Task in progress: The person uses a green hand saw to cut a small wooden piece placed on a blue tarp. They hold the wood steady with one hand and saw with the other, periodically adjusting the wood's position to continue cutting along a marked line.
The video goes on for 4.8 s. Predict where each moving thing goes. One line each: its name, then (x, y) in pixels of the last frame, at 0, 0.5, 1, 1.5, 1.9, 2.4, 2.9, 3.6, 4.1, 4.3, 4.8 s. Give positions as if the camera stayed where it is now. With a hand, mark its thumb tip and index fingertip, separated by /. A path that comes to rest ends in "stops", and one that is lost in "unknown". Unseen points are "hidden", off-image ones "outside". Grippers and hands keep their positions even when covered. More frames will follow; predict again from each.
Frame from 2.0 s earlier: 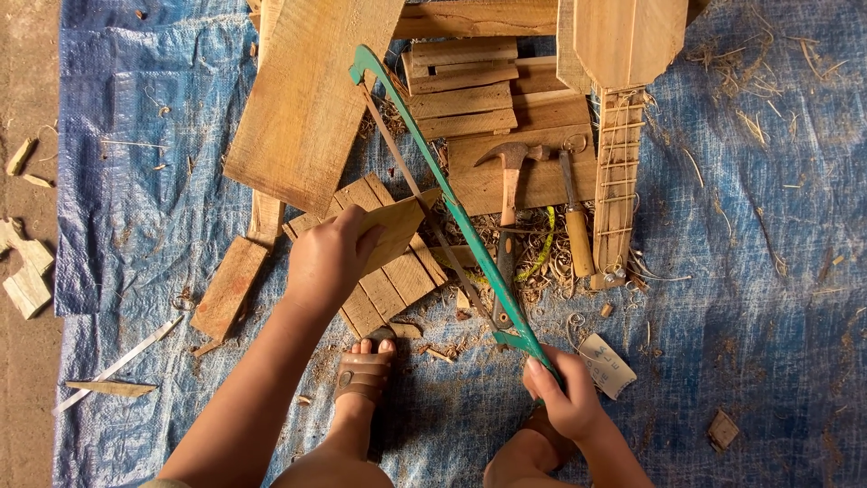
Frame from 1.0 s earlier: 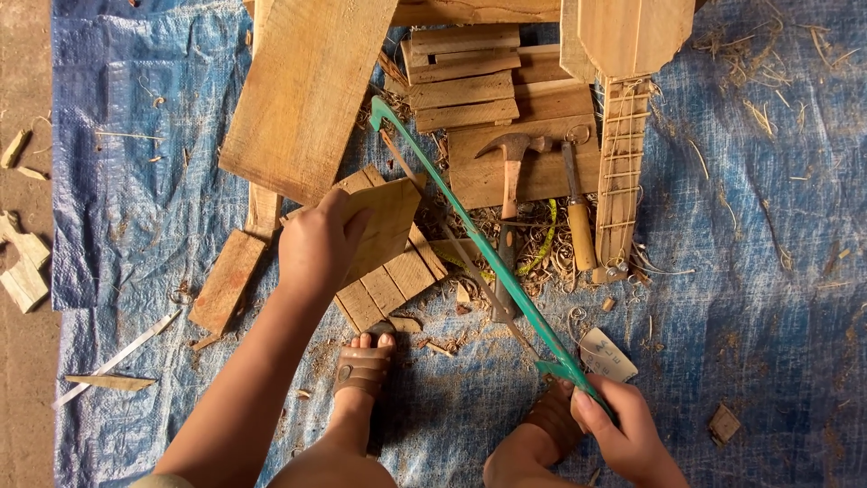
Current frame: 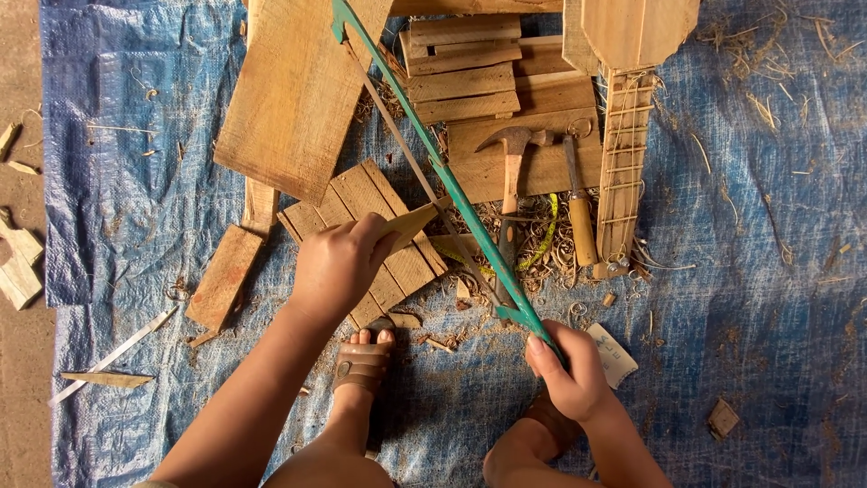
green hacksaw: (444, 176) (446, 169) (443, 162) (476, 205) (479, 195) (452, 199) (450, 199) (454, 229) (453, 204) (451, 196) (437, 198)
small rounded wooden board: (386, 236) (387, 234) (390, 234) (380, 223) (390, 254) (409, 271) (403, 255) (396, 250) (400, 243) (403, 242) (404, 237)
left hand: (392, 233)/(375, 240) (391, 233)/(375, 242) (388, 234)/(375, 244) (368, 221)/(358, 223) (365, 233)/(336, 244) (388, 245)/(353, 255) (384, 248)/(370, 250) (399, 322)/(414, 289) (409, 312)/(401, 267) (431, 305)/(395, 246) (434, 302)/(395, 242)
right hand: (530, 339)/(533, 366) (535, 334)/(537, 363) (537, 322)/(542, 358) (562, 360)/(567, 391) (551, 365)/(554, 392) (536, 361)/(536, 384) (536, 361)/(537, 385) (531, 366)/(535, 387) (504, 331)/(504, 357) (496, 325)/(494, 347) (479, 324)/(484, 341)

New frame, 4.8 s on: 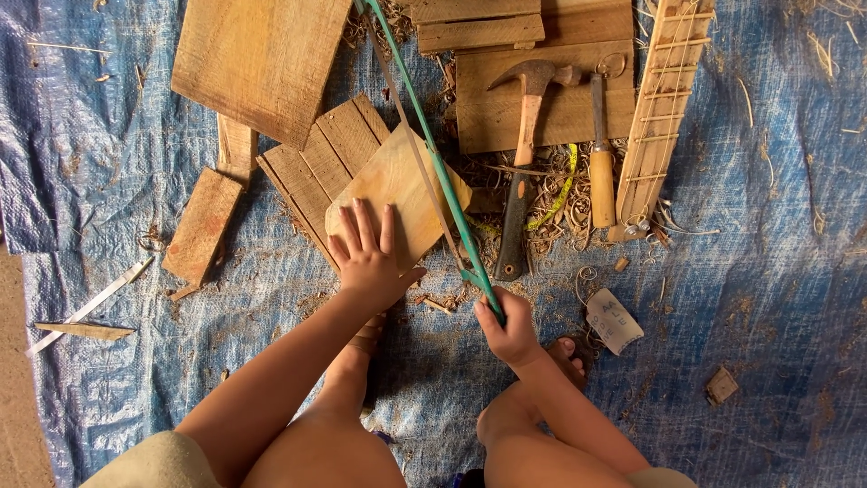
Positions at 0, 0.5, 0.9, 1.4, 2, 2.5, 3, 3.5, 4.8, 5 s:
green hacksaw: (436, 157) (434, 156) (435, 166) (434, 171) (450, 150) (465, 189) (483, 229) (511, 244) (505, 223) (502, 225)
small rounded wooden board: (397, 201) (395, 197) (402, 206) (403, 206) (411, 203) (411, 205) (414, 202) (424, 204) (397, 185) (395, 185)
left hand: (429, 275)/(387, 206) (421, 275)/(386, 202) (426, 279)/(395, 204) (423, 274)/(396, 207) (432, 263)/(392, 205) (438, 251)/(396, 195) (439, 239)/(401, 192) (444, 234)/(407, 191) (391, 188)/(368, 196) (391, 189)/(367, 194)
right hand: (477, 301)/(481, 319) (476, 294)/(475, 314) (482, 302)/(479, 324) (476, 308)/(475, 327) (497, 302)/(494, 327) (516, 351)/(523, 371) (553, 392)/(534, 379) (586, 418)/(583, 437) (611, 422)/(614, 457) (608, 419)/(619, 465)

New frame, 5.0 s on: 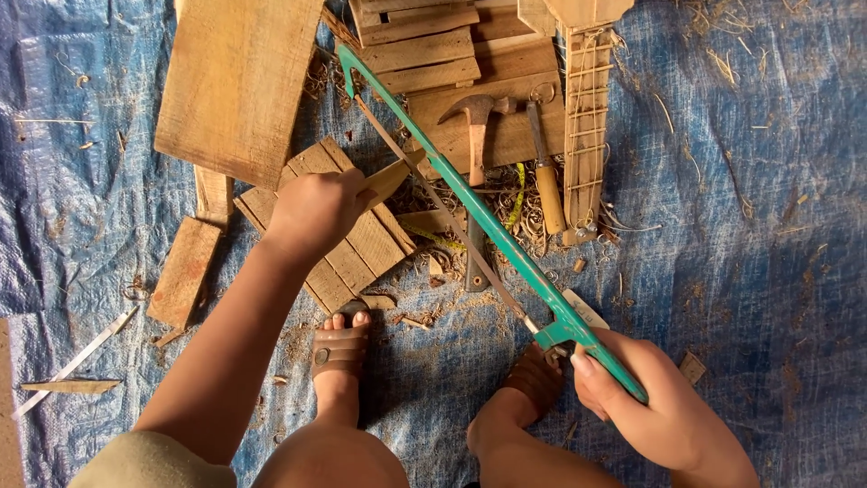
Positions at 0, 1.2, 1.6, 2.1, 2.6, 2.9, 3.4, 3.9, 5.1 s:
green hacksaw: (467, 203) (438, 256) (438, 257) (441, 256) (451, 257) (446, 254) (436, 243) (438, 249) (435, 258)
small rounded wooden board: (375, 187) (368, 257) (372, 250) (379, 249) (383, 251) (382, 249) (384, 246) (386, 240) (379, 246)
left hand: (372, 191)/(351, 198) (358, 221)/(323, 229) (398, 249)/(353, 201) (405, 312)/(382, 217) (413, 287)/(393, 224) (411, 288)/(393, 223) (412, 287)/(397, 222) (415, 284)/(394, 219) (414, 285)/(385, 222)
right hand: (576, 354)/(591, 392) (507, 373)/(517, 392) (497, 366)/(502, 378) (499, 367)/(505, 383) (508, 369)/(507, 382) (501, 363)/(507, 382) (490, 333)/(508, 357) (499, 351)/(501, 372) (486, 349)/(495, 363)

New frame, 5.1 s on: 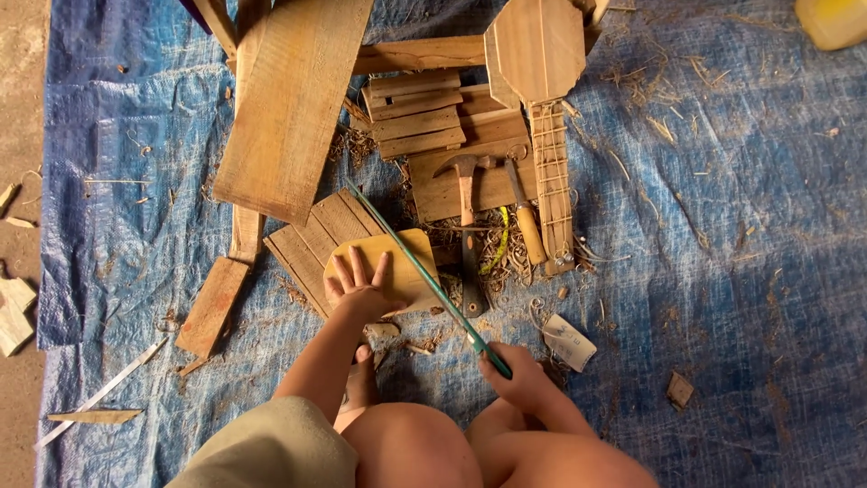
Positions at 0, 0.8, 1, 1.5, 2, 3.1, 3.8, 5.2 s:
green hacksaw: (429, 281) (419, 256) (420, 258) (431, 257) (427, 258) (436, 267) (455, 267) (455, 251)
small rounded wooden board: (381, 272) (379, 262) (379, 259) (381, 262) (382, 259) (390, 260) (400, 265) (407, 254)
left hand: (411, 306)/(386, 253) (406, 293)/(382, 245) (405, 291)/(381, 245) (406, 291)/(387, 248) (408, 293)/(386, 248) (418, 295)/(394, 252) (426, 299)/(408, 251) (433, 285)/(416, 247)
right hand: (478, 361)/(487, 375) (474, 335)/(489, 347) (470, 336)/(482, 348) (477, 337)/(490, 353) (473, 337)/(487, 354) (486, 354)/(491, 367) (511, 360)/(520, 377) (508, 330)/(520, 344)

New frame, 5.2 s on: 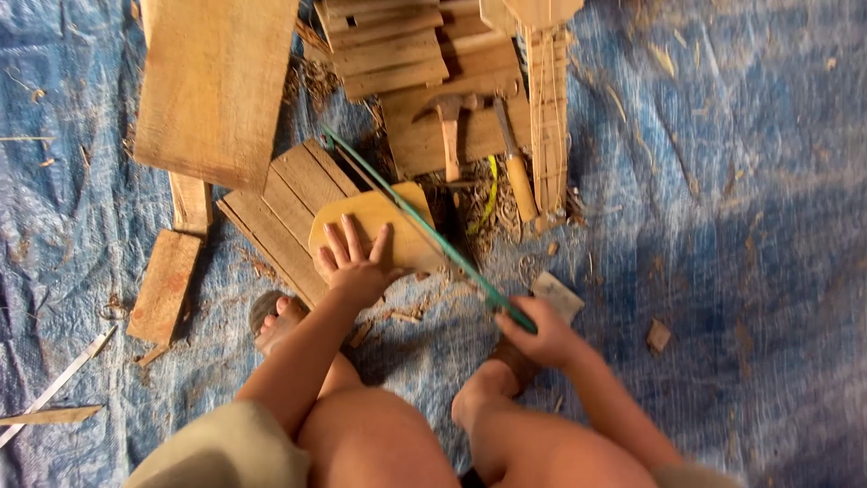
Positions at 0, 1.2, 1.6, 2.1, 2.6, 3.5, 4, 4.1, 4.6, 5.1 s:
green hacksaw: (431, 233) (440, 239) (427, 230) (418, 235) (414, 243) (431, 236) (428, 233) (429, 234) (430, 235) (423, 241)
left hand: (407, 269)/(385, 225) (394, 240)/(370, 202) (403, 240)/(383, 203) (393, 238)/(365, 200) (394, 237)/(366, 199) (393, 238)/(353, 201) (391, 233)/(350, 198) stops
right hand: (494, 321)/(509, 335) (499, 335)/(512, 347) (492, 308)/(502, 325) (484, 331)/(497, 342) (478, 340)/(492, 347) (495, 339)/(504, 348) (490, 342)/(500, 354) (490, 342)/(500, 356) (491, 340)/(495, 352) (483, 342)/(492, 356)

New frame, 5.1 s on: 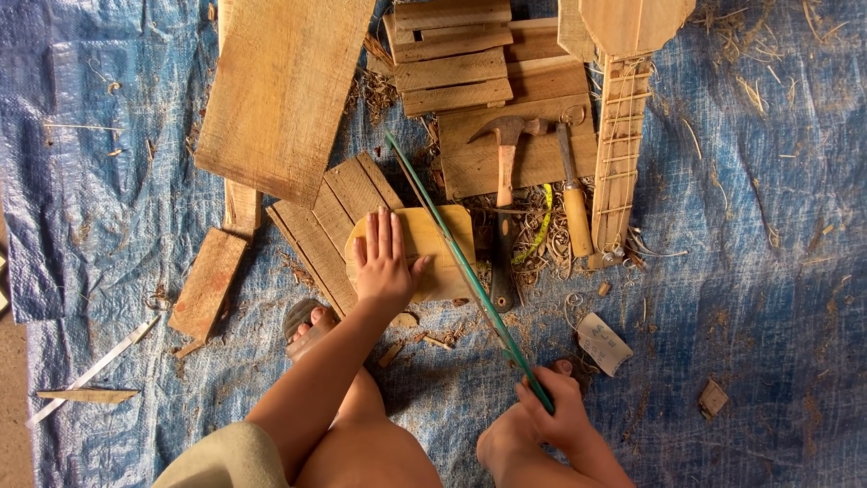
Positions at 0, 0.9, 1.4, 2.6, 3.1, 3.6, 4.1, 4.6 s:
green hacksaw: (466, 268) (484, 231) (456, 235) (474, 289) (439, 217) (463, 243) (470, 268) (461, 260)
left hand: (432, 255)/(395, 215) (445, 264)/(379, 234) (443, 282)/(424, 232) (462, 296)/(410, 232) (448, 289)/(408, 232) (449, 303)/(412, 230) (456, 302)/(414, 227) (456, 298)/(402, 231)
right hand: (518, 386)/(526, 401) (515, 358)/(517, 369) (500, 365)/(504, 374) (521, 408)/(531, 427) (477, 344)/(488, 365) (496, 364)/(513, 379) (507, 395)/(521, 410) (506, 379)/(518, 400)

